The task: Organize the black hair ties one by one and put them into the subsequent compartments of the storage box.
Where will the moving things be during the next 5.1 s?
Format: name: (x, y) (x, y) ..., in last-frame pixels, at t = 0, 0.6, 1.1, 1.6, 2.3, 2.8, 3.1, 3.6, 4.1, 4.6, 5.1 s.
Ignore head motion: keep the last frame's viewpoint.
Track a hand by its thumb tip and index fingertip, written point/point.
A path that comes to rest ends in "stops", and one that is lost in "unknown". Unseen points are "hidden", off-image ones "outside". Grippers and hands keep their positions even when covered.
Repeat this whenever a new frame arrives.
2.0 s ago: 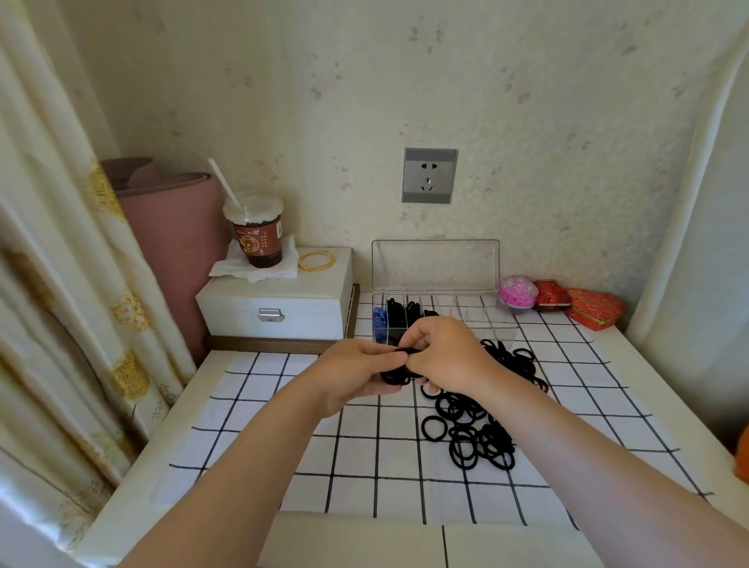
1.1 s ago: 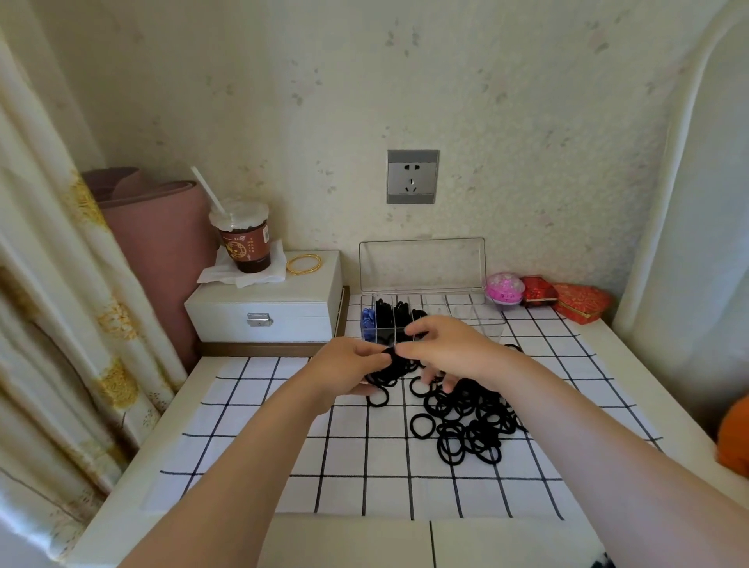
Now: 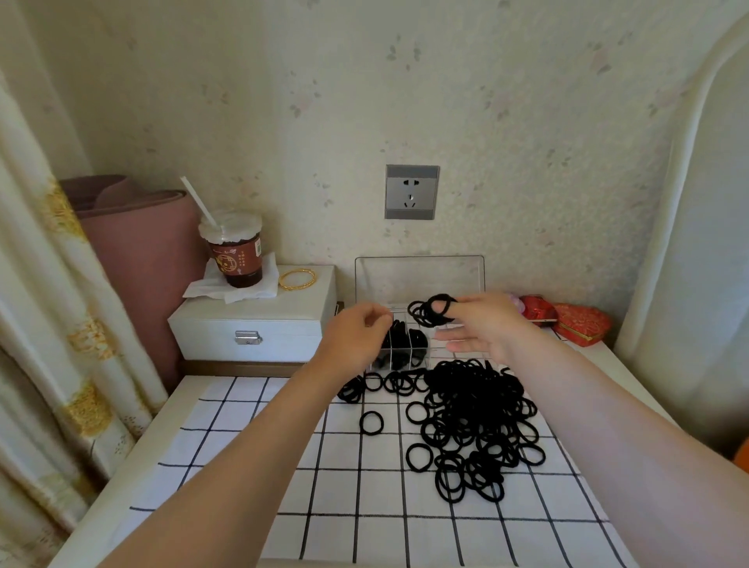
bunch of black hair ties: (433, 310) (405, 325) (411, 329) (400, 338) (406, 335) (413, 338) stops
bunch of black hair ties: (351, 389) hidden hidden hidden hidden hidden (361, 409) (359, 417) (359, 417) (361, 417) (349, 413)
left hand: (388, 314)/(395, 316) (411, 329)/(409, 303) (416, 335)/(415, 312) (411, 348)/(405, 312) (402, 357)/(401, 312) (366, 397)/(373, 372) (365, 413)/(378, 405) (343, 385)/(351, 376) (339, 388)/(351, 384) (357, 397)/(366, 390) (356, 385)/(363, 386)
right hand: (431, 307)/(436, 307) (411, 315)/(417, 318) (429, 322)/(414, 311) (414, 339)/(411, 342) (418, 339)/(409, 321) (408, 400)/(392, 391) (414, 410)/(405, 417) (395, 401)/(364, 386) (382, 393)/(362, 383) (406, 407)/(383, 393) (406, 401)/(405, 403)

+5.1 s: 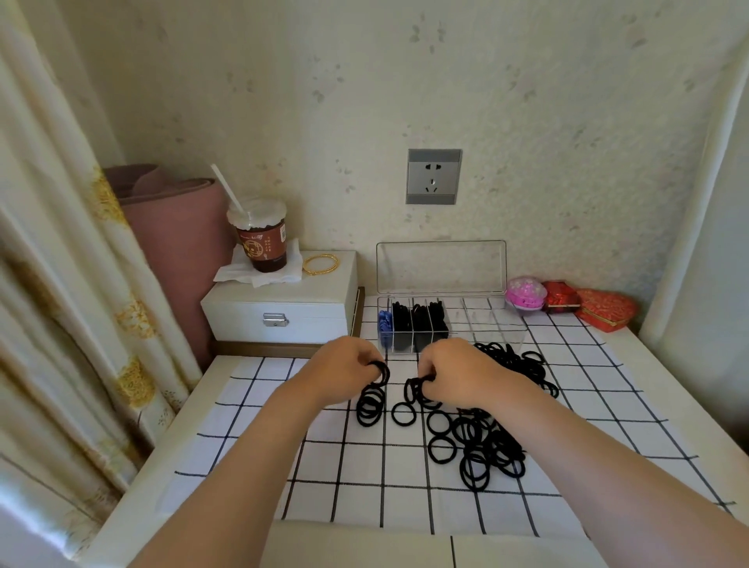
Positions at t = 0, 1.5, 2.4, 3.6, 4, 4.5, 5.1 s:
bunch of black hair ties: (373, 392) (387, 369) (410, 358) (442, 316) (452, 328) (448, 333) (458, 331)
left hand: (380, 365)/(386, 367) (391, 364)/(394, 358) (407, 355)/(416, 349) (436, 316)/(442, 292) (455, 326)/(456, 303) (452, 343)/(452, 300) (469, 410)/(465, 362)
right hand: (428, 382)/(427, 384) (419, 362)/(406, 361) (416, 355)/(414, 340) (452, 309)/(451, 309) (473, 311)/(461, 304) (464, 333)/(456, 339) (479, 382)/(468, 349)

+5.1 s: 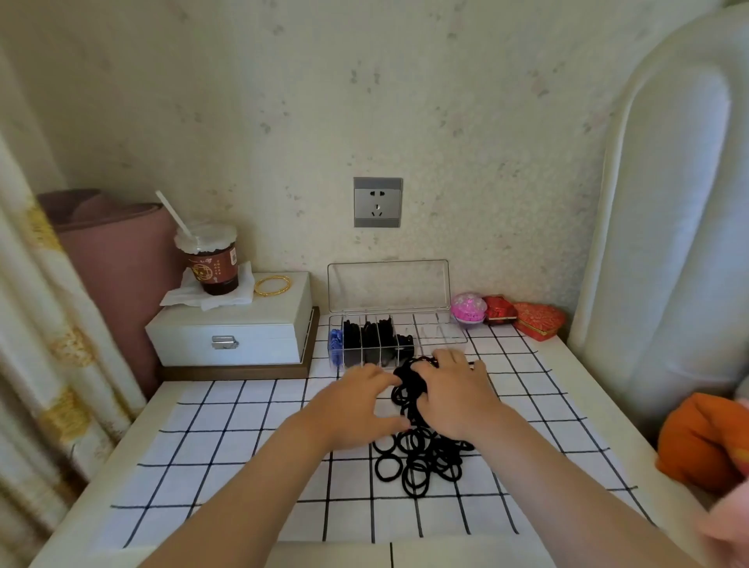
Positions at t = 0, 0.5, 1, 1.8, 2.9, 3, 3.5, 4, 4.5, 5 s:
bunch of black hair ties: hidden hidden hidden (417, 365) (406, 365) (411, 365) (419, 374) (413, 385) (403, 420) (391, 376)
left hand: (410, 420)/(408, 374) (368, 428)/(371, 391) (374, 394)/(388, 374) (364, 388)/(366, 388) (357, 403)/(364, 401) (361, 392)/(366, 389) (374, 418)/(393, 407) (372, 388)/(379, 385) (365, 390)/(358, 397) (376, 374)/(378, 374)
right hand: (421, 393)/(413, 363) (403, 389)/(375, 378) (389, 366)/(392, 369) (410, 360)/(402, 364) (406, 377)/(391, 371) (406, 373)/(392, 369) (419, 381)/(411, 385) (409, 384)/(404, 389) (414, 426)/(399, 417) (391, 377)/(385, 381)

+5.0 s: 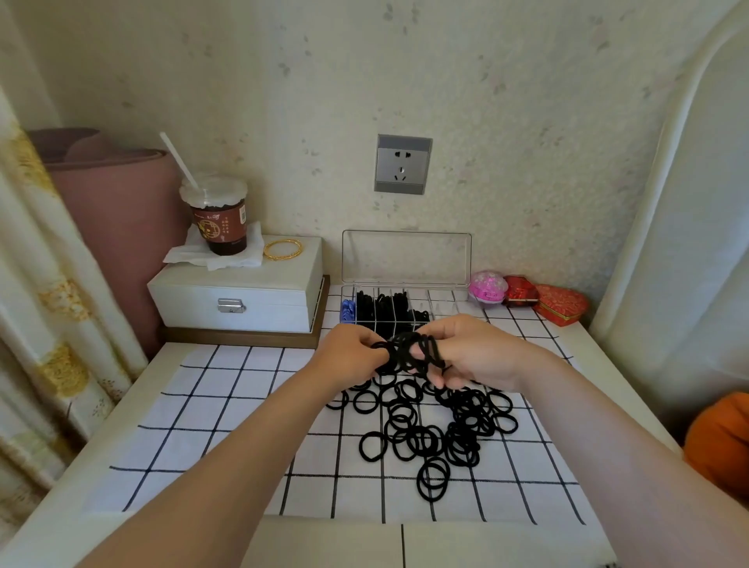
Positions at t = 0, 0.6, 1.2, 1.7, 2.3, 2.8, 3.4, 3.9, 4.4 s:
bunch of black hair ties: (410, 353) (411, 354) (404, 340) (414, 300) (409, 301) (415, 308) (408, 308) (420, 314) (420, 314)
left hand: (391, 350)/(393, 350) (414, 350)/(418, 349) (399, 337)/(404, 329) (398, 282)/(403, 285) (400, 300)/(408, 279) (419, 312)/(416, 288) (414, 324)/(412, 283) (413, 359)/(418, 351) (441, 463)/(445, 427)
right hand: (409, 354)/(403, 357) (407, 352)/(416, 359) (405, 335)/(396, 340) (418, 296)/(416, 298) (415, 293)/(422, 297) (432, 288)/(420, 276) (419, 316)/(421, 321) (450, 351)/(434, 357) (467, 443)/(437, 417)

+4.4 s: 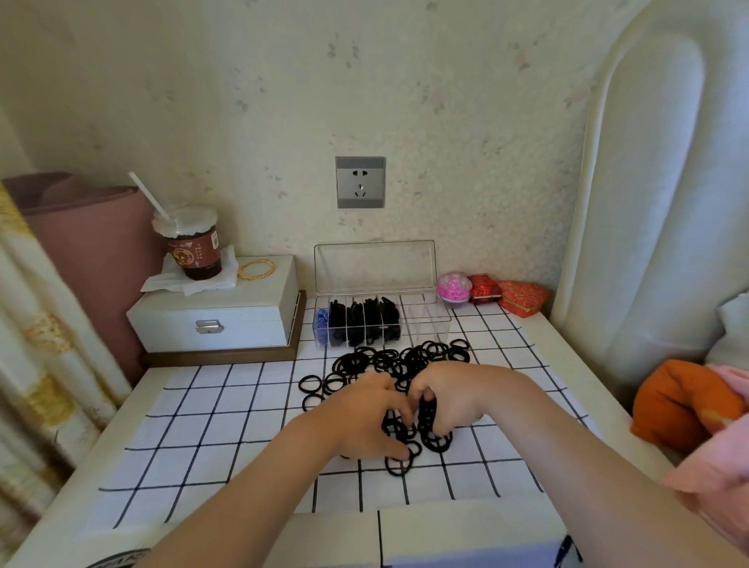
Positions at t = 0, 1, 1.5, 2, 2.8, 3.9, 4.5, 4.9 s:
bunch of black hair ties: (427, 413) (400, 400) (401, 397) (394, 400) (402, 422) (343, 423) (333, 411) (348, 384)
left hand: (412, 452)/(416, 420) (360, 410)/(367, 412) (361, 390)/(371, 391) (349, 393)/(357, 392) (368, 410)/(372, 409) (291, 394)/(305, 391) (292, 395)/(311, 392) (302, 396)/(319, 389)
right hand: (436, 432)/(409, 412) (401, 390)/(387, 391) (404, 389)/(387, 388) (397, 393)/(390, 395) (407, 415)/(400, 411) (349, 417)/(331, 419) (338, 406)/(343, 410) (358, 383)/(341, 384)

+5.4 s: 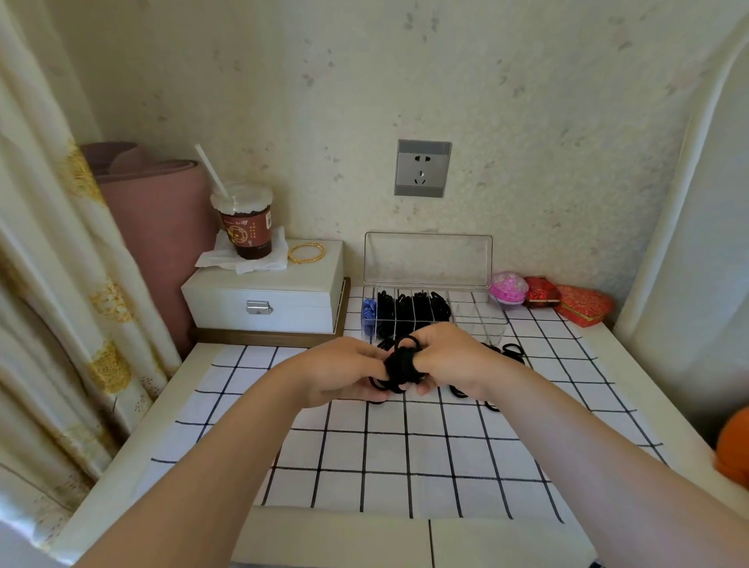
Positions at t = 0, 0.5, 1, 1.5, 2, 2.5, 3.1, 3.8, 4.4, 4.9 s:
bunch of black hair ties: (400, 365) (399, 374) (396, 352) (416, 327) (466, 284) (447, 308) (450, 314) (463, 320) stops
pile of black hair ties: (445, 362) (445, 362) (445, 362) (445, 362) (445, 362) (445, 362) (445, 362) (445, 362) (470, 382) (481, 393)
left hand: (390, 379)/(403, 376) (397, 376)/(405, 374) (395, 350)/(400, 340) (418, 314)/(418, 315) (424, 295)/(427, 287) (446, 309)/(452, 285) (460, 322)/(455, 285) (463, 342)/(472, 321) (453, 406)/(462, 369) (461, 381)/(470, 368)
right hand: (416, 372)/(395, 367) (401, 378)/(389, 364) (397, 353)/(387, 343) (421, 324)/(412, 322) (460, 280)/(465, 286) (451, 304)/(462, 306) (471, 315)/(465, 318) (508, 327)/(485, 326) (475, 404)/(449, 371) (492, 366)/(463, 359)

